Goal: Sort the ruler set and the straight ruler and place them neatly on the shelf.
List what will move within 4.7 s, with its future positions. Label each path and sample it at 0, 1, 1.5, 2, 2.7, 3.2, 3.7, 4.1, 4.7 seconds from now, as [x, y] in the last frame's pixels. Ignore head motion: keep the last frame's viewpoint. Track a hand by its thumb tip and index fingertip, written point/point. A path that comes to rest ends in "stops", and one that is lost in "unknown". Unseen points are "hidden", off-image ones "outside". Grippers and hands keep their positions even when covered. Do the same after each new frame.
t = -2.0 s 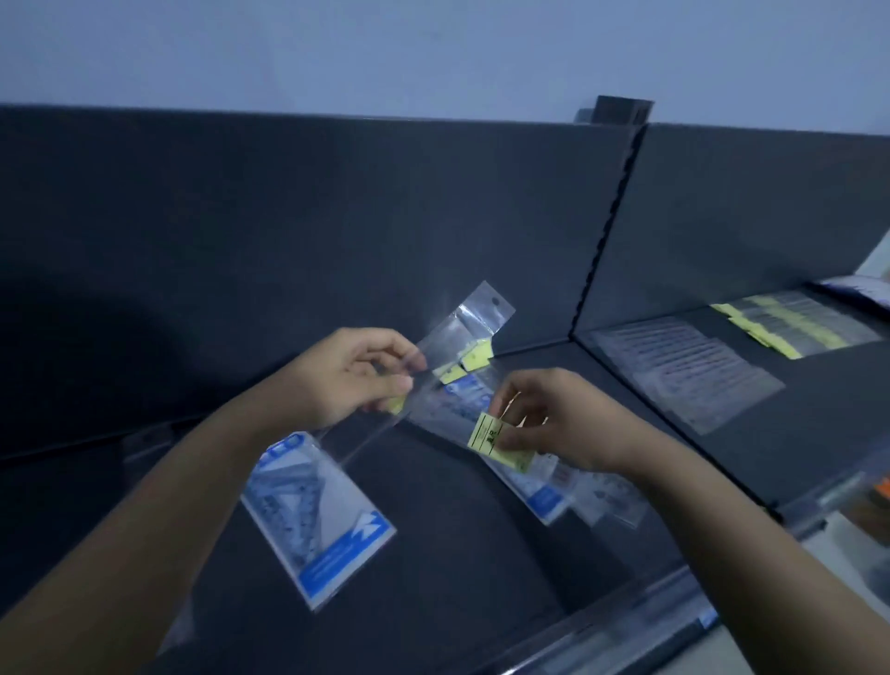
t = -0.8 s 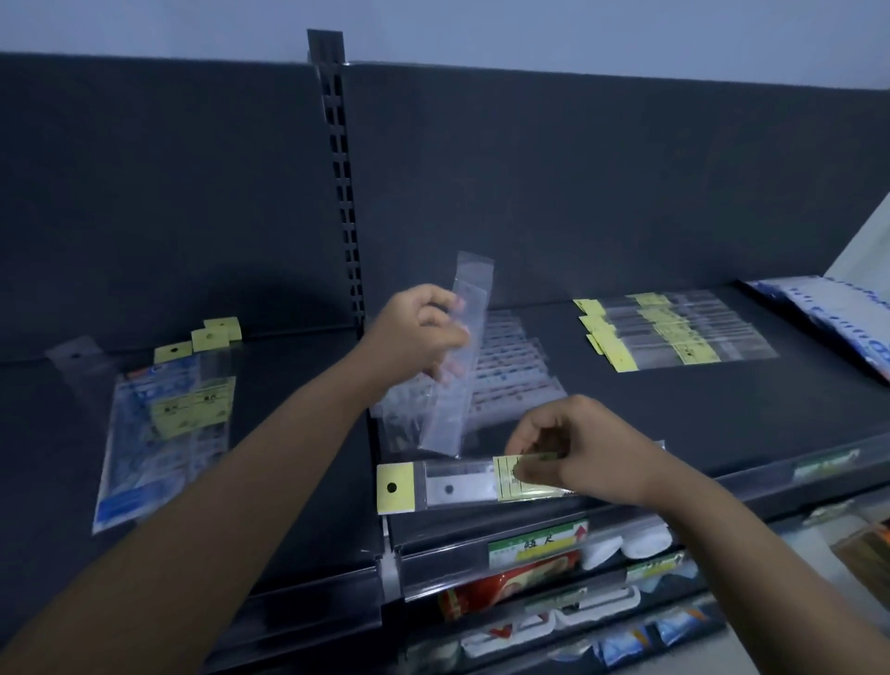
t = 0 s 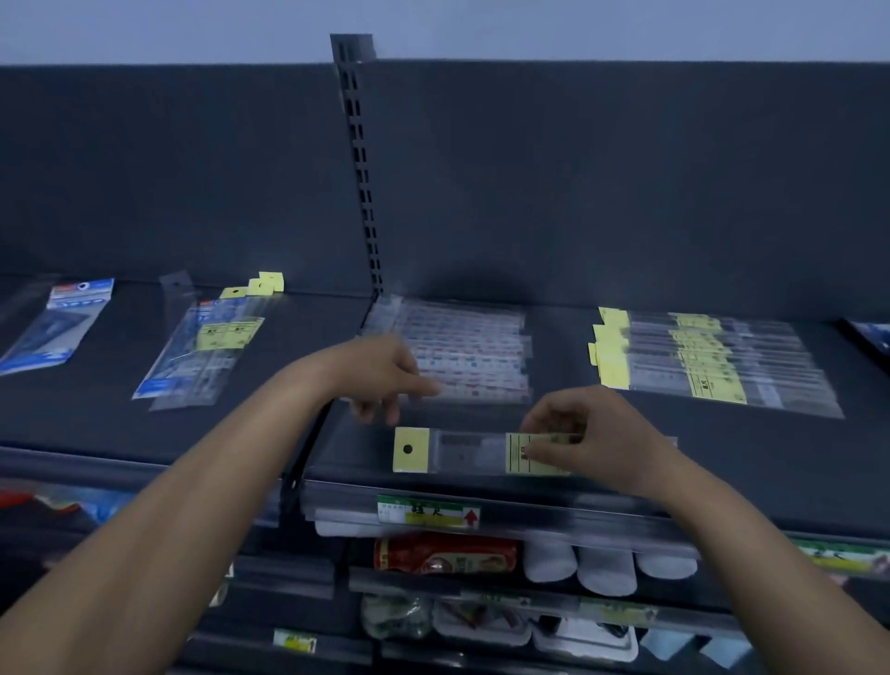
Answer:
clear ruler in plain sleeve: [438, 394] [419, 401] [419, 401] [419, 401] [419, 401] [419, 401] [419, 401] [419, 401] hidden
ruler in yellow-label sleeve: [531, 454] [682, 421] [709, 396] [726, 401] stops
clear ruler in plain sleeve: [177, 327] [177, 327] [177, 327] [177, 327] [177, 327] [177, 327] [170, 316] [149, 308] [330, 325]
ruler in yellow-label sleeve: [213, 338] [213, 338] [213, 338] [213, 338] [213, 338] [213, 338] [201, 336] [210, 339] [370, 409]
left hand: [441, 387]/[418, 400] [633, 409]/[638, 403] [690, 386]/[676, 375] [567, 367]/[508, 329] [154, 372]/[140, 351] [161, 336]/[209, 313] [169, 331]/[191, 311] [160, 314]/[159, 305] [349, 326]/[360, 321]
right hand: [520, 449]/[524, 442] [663, 414]/[668, 401] [750, 408]/[743, 385] [595, 372]/[593, 312] [181, 368]/[219, 331] [188, 336]/[239, 325] [191, 346]/[203, 334] [226, 338]/[214, 329] [391, 407]/[377, 400]

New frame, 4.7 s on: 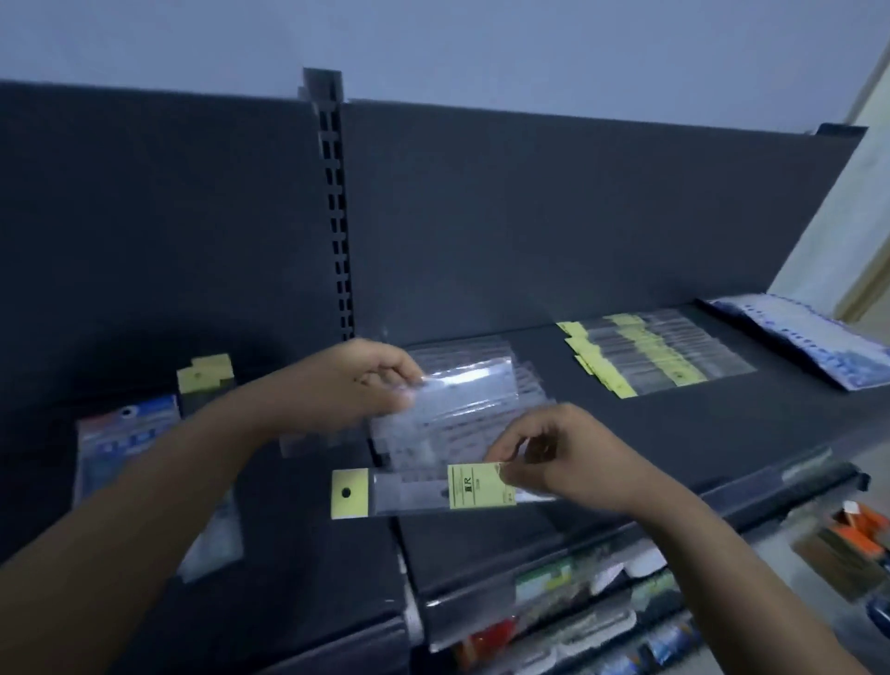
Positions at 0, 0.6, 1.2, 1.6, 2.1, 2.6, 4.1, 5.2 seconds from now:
clear ruler in plain sleeve: [403, 405] [510, 462] [580, 445] [580, 445] hidden hidden hidden hidden
ruler in yellow-label sleeve: [480, 486] [631, 472] [690, 383] stops
ruler in yellow-label sleeve: [206, 459] [206, 459] [206, 459] [206, 459] [206, 459] [206, 459] [212, 455] [222, 440]
clear ruler in plain sleeve: outside outside outside outside outside outside [23, 487] outside
blue triangle ruler set pack: outside outside outside outside outside outside [50, 509] outside
left hand: [415, 400]/[428, 391] [542, 431]/[530, 416] [681, 383]/[667, 372] [681, 367]/[639, 353] [473, 496]/[391, 464] outside outside/[21, 452] outside
right hand: [499, 475]/[488, 473] [652, 461]/[648, 451] [714, 376]/[706, 368] [700, 371]/[676, 345] [519, 473]/[485, 433] [128, 560]/[142, 467] [171, 457]/[211, 426] [201, 428]/[219, 431]

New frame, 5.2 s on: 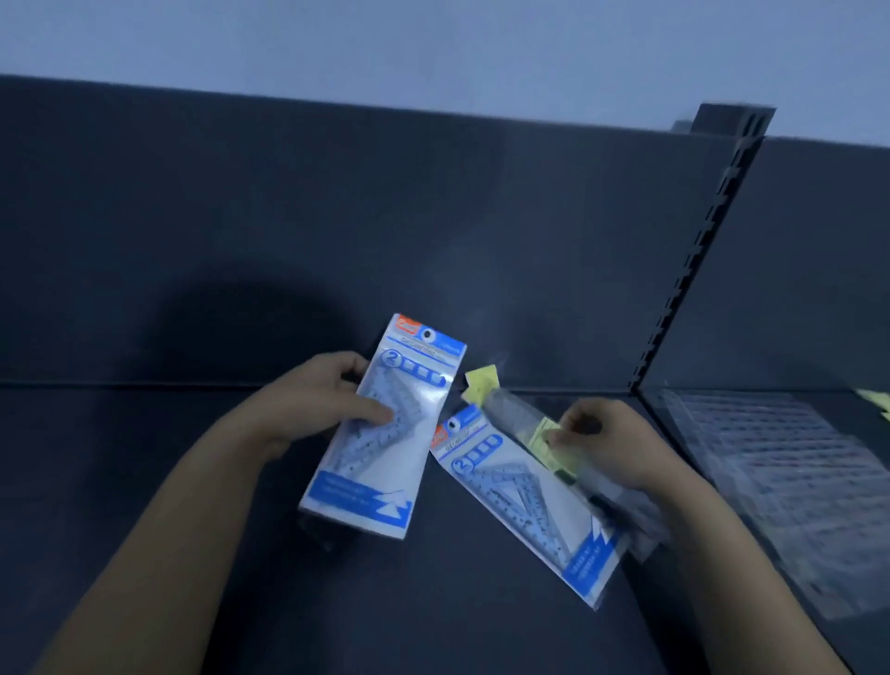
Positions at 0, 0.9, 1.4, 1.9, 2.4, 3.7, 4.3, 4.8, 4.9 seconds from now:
ruler in yellow-label sleeve: [559, 451] outside outside outside outside outside outside outside outside
blue triangle ruler set pack: [388, 425] outside outside outside outside outside stops
left hand: [390, 420]/[382, 396] outside/[815, 376] outside outside outside outside outside outside outside
right hand: [544, 435]/[564, 442] outside outside outside outside outside outside outside outside

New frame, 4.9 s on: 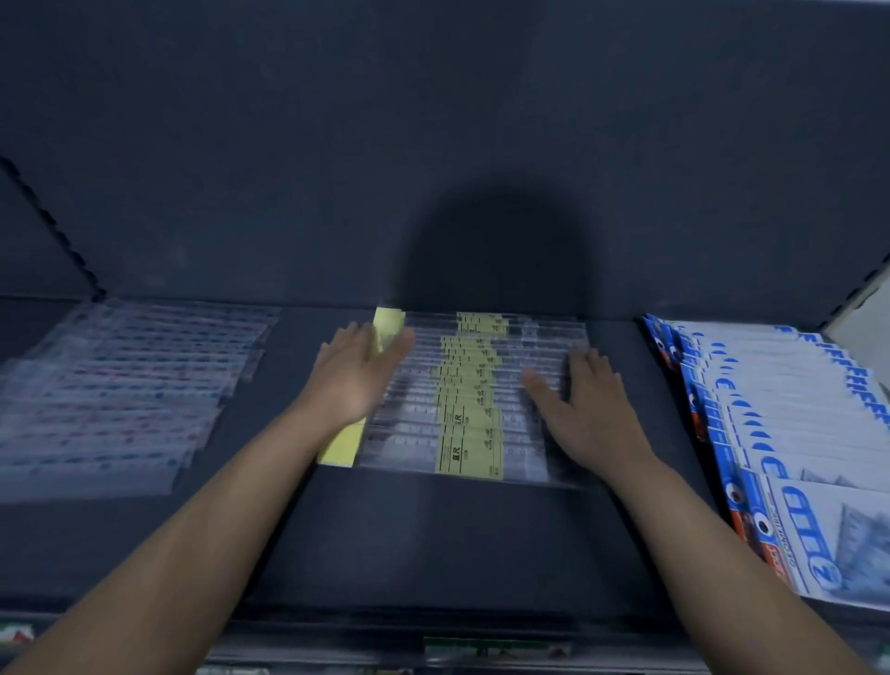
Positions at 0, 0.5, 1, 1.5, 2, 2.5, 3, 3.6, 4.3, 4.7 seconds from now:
ruler in yellow-label sleeve: [470, 459] [465, 453] [463, 450] [462, 450] [448, 449] [446, 435] [448, 423] [449, 415] stops
stack of yellow-label rulers: [470, 397] [467, 394] [463, 394] [458, 393] [453, 393] [452, 385] [454, 376] [454, 372] [462, 368] [462, 368]
left hand: [410, 332]/[379, 330] [372, 286]/[376, 293] [360, 273]/[363, 283] [424, 373]/[382, 306] [391, 479]/[414, 337] [397, 456]/[408, 337] [405, 450]/[399, 325] [402, 434]/[405, 326] [415, 374]/[384, 289] [140, 395]/[114, 285]
right hand: [525, 370]/[572, 338] [549, 308]/[571, 306] [548, 296]/[544, 290] [505, 360]/[526, 320] [510, 341]/[526, 314] [482, 404]/[500, 328] [483, 443]/[489, 345] [505, 379]/[511, 331] [490, 359]/[508, 300] [174, 374]/[247, 285]

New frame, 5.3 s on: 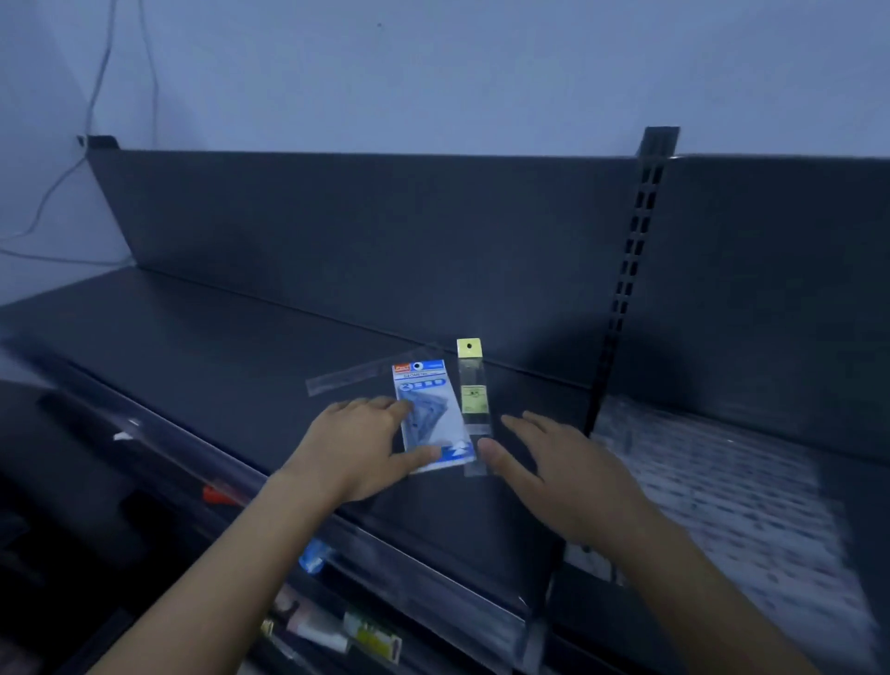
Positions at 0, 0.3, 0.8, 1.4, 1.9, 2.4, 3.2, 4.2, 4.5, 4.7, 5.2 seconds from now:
ruler in yellow-label sleeve: [474, 404] [474, 404] [471, 403] [454, 389] [454, 387] [450, 383] [455, 412] [859, 651] outside outside outside
clear ruler in plain sleeve: [373, 370] [373, 370] [362, 374] [350, 379] [352, 363] [363, 324] [417, 342] [670, 570] [685, 590] [713, 607] [720, 617]
blue triangle ruler set pack: [432, 413] [432, 413] [430, 421] [391, 405] stops
left hand: [440, 448]/[415, 398] [420, 392]/[414, 358] [411, 419]/[459, 368] [366, 384]/[407, 344] [354, 375]/[385, 344] [369, 330]/[371, 327] [428, 332]/[417, 280] [648, 573]/[662, 563] [664, 603]/[674, 572] [694, 623]/[696, 581] [703, 629]/[704, 588]
right hand: [480, 444]/[497, 404] [454, 401]/[473, 383] [459, 393]/[477, 383] [436, 382]/[462, 366] [443, 383]/[458, 377] [440, 383]/[452, 370] [473, 430]/[445, 409] [813, 589]/[845, 643] outside outside/[886, 597] outside

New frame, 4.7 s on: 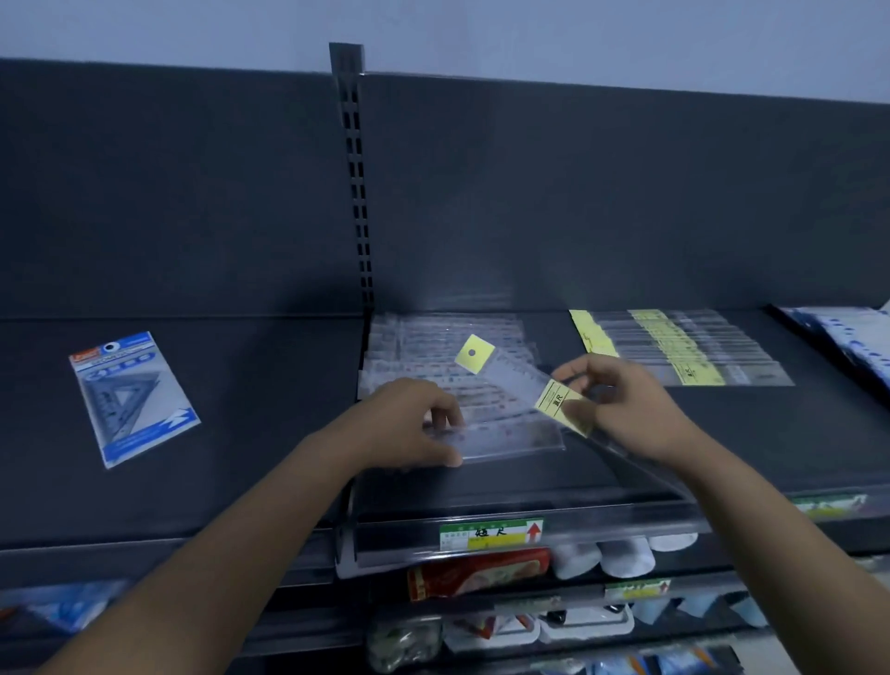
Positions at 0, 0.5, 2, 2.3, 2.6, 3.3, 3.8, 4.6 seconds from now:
ruler in yellow-label sleeve: [570, 409] [587, 423] [690, 382] stops
clear ruler in plain sleeve: [473, 444] [478, 448] [514, 429] [514, 429] hidden hidden hidden hidden
blue triangle ruler set pack: [133, 397] [133, 397] [133, 397] [133, 397] [133, 397] [133, 397] [139, 404] [297, 418]
left hand: [463, 461]/[461, 431] [469, 461]/[466, 434] [690, 369]/[672, 361] [689, 363]/[641, 343] [544, 405]/[457, 355] [63, 415]/[61, 383] [107, 368]/[126, 337] [285, 410]/[291, 403]
right hand: [568, 408]/[554, 387] [579, 418]/[572, 408] [749, 380]/[730, 364] [705, 370]/[678, 342] [558, 402]/[529, 366] [147, 418]/[201, 399] [178, 398]/[180, 399] [311, 422]/[331, 442]

